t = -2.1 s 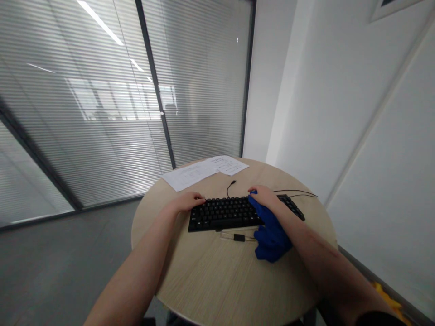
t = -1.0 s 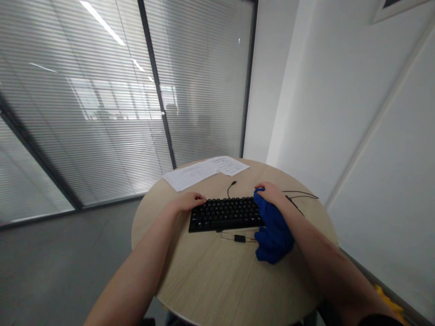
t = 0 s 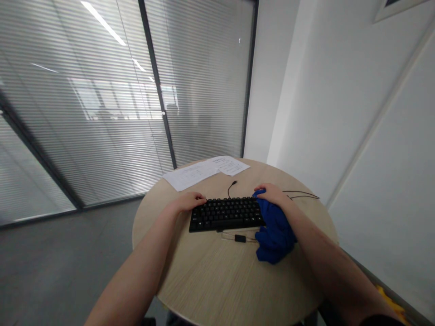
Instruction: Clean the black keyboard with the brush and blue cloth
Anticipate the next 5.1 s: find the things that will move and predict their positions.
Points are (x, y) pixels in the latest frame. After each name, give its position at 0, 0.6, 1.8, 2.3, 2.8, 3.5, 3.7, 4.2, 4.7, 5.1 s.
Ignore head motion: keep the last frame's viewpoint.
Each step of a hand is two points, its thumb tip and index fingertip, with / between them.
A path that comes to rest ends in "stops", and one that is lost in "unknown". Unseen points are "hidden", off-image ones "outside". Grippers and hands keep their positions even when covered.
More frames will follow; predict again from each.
right hand: (259, 196)/(255, 191) (257, 197)/(254, 191) (257, 198)/(253, 196) (257, 199)/(253, 197) (258, 199)/(252, 196) (266, 190)/(261, 185) (266, 193)/(261, 187) (264, 196)/(259, 190) (263, 198)/(258, 192) (262, 198)/(258, 193)

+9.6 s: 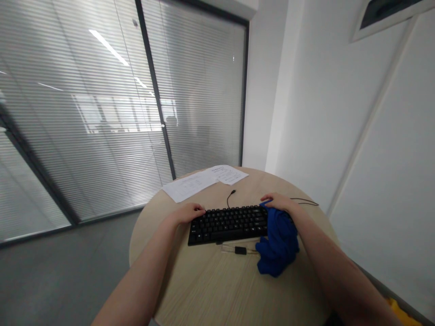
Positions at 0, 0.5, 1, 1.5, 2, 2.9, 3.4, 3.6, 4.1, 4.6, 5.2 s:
blue cloth: (279, 243) (279, 242) (279, 243) (279, 242) (280, 242) (280, 242) (280, 241) (280, 241) (280, 240) (279, 241) (287, 233)
right hand: (266, 205)/(261, 201) (266, 206)/(261, 202) (266, 206)/(260, 203) (266, 205)/(261, 202) (267, 205)/(261, 202) (271, 205)/(266, 198) (270, 205)/(266, 201) (270, 204)/(266, 200) (270, 204)/(265, 201) (269, 204)/(266, 201) (301, 178)/(292, 173)

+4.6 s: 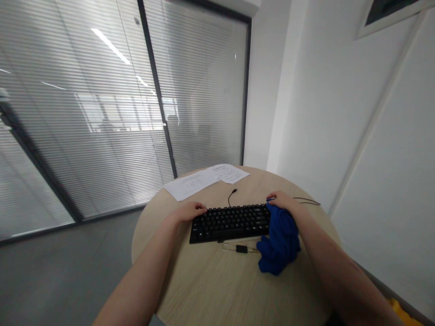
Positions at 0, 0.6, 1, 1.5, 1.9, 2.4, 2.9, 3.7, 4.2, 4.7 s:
blue cloth: (280, 240) (288, 233) (287, 242) (288, 240) (286, 240) (286, 242) (286, 241) (286, 241) (287, 240) (289, 239)
right hand: (270, 203)/(267, 200) (303, 177)/(294, 172) (277, 201)/(274, 197) (275, 203)/(271, 196) (272, 203)/(267, 196) (271, 206)/(266, 198) (270, 204)/(265, 196) (269, 205)/(264, 197) (275, 202)/(271, 196) (288, 202)/(283, 196)

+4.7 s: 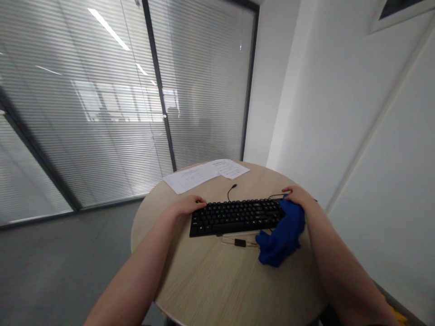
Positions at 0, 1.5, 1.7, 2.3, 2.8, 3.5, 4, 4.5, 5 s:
blue cloth: (285, 235) (285, 237) (285, 237) (284, 237) (282, 235) (282, 231) (287, 229) (245, 228) (246, 218)
right hand: (286, 199)/(282, 193) (281, 199)/(277, 194) (281, 199)/(278, 194) (280, 198)/(277, 194) (279, 198)/(276, 193) (289, 190)/(288, 186) (271, 183)/(269, 177) (215, 202)/(204, 196) (203, 211)/(199, 206)

